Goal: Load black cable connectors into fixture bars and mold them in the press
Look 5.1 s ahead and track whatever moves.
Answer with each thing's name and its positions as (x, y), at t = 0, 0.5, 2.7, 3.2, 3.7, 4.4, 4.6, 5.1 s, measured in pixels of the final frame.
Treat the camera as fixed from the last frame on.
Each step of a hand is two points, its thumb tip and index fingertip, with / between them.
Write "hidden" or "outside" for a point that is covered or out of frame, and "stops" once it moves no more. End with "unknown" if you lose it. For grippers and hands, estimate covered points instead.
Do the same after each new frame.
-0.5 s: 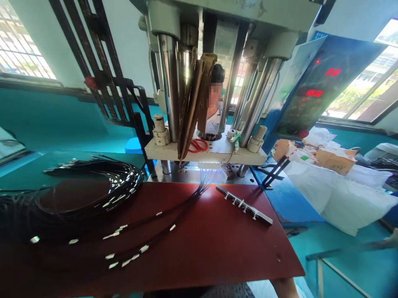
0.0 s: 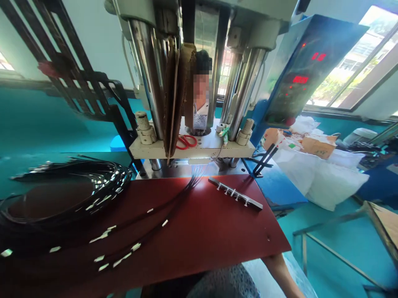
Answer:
bunch of black cables: hidden hidden hidden hidden (135, 294) (197, 233) (201, 228) (198, 224)
left hand: (131, 264)/(119, 251) (209, 255)/(211, 224) unknown

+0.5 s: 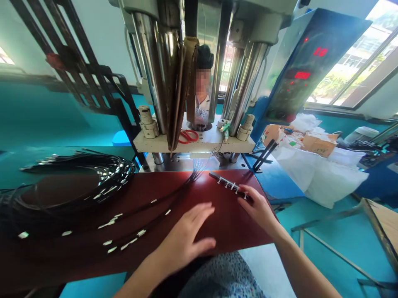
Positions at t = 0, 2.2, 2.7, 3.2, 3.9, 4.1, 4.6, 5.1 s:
bunch of black cables: hidden hidden hidden (144, 267) (199, 221) (202, 217) (199, 213) (194, 209)

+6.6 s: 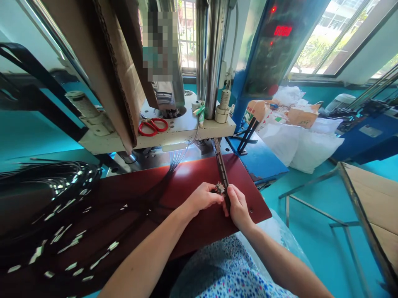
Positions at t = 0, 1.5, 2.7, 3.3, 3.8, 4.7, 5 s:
bunch of black cables: (173, 213) (170, 213) (169, 209) (170, 208) (167, 209) stops
left hand: (224, 198)/(220, 201) (220, 188)/(218, 192) (221, 181)/(218, 188) (219, 183)/(217, 187) (213, 177)/(213, 176) (215, 177)/(215, 184) (208, 170)/(207, 169)
right hand: (229, 186)/(224, 198) (224, 187)/(221, 178) stops

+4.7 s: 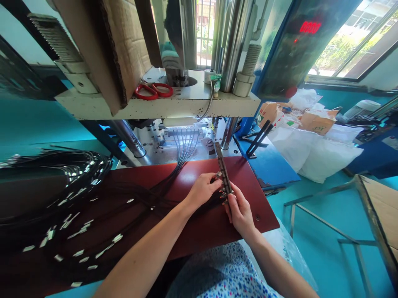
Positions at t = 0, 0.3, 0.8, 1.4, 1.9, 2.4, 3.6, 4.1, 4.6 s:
metal fixture bar: (225, 179) (228, 179) (227, 180) (226, 179) (224, 179) (220, 179) (221, 181) (220, 182) (217, 184)
bunch of black cables: (172, 206) (171, 205) (171, 206) (172, 208) (171, 208) (168, 211) (165, 216) stops
left hand: (223, 180)/(221, 187) (215, 172)/(215, 171) (221, 176)/(218, 177) (220, 175)/(217, 180) (218, 175)/(213, 178) (215, 171)/(211, 172) (203, 161)/(205, 167) (209, 166)/(206, 172) (207, 167)/(207, 172)

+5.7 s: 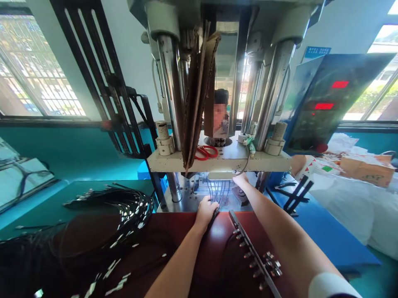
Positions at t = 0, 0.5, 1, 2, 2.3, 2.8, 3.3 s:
metal fixture bar: hidden hidden hidden (293, 234) (292, 246) (322, 281) (322, 281)
bunch of black cables: (177, 248) (180, 250) (198, 254) outside (265, 290) outside (263, 280)
white plastic runner strip: hidden hidden hidden (283, 237) (276, 226) (300, 244) hidden
left hand: (217, 204)/(216, 199) (217, 202)/(216, 198) (221, 195)/(225, 198) outside (297, 288)/outside outside (291, 273)/(291, 290)

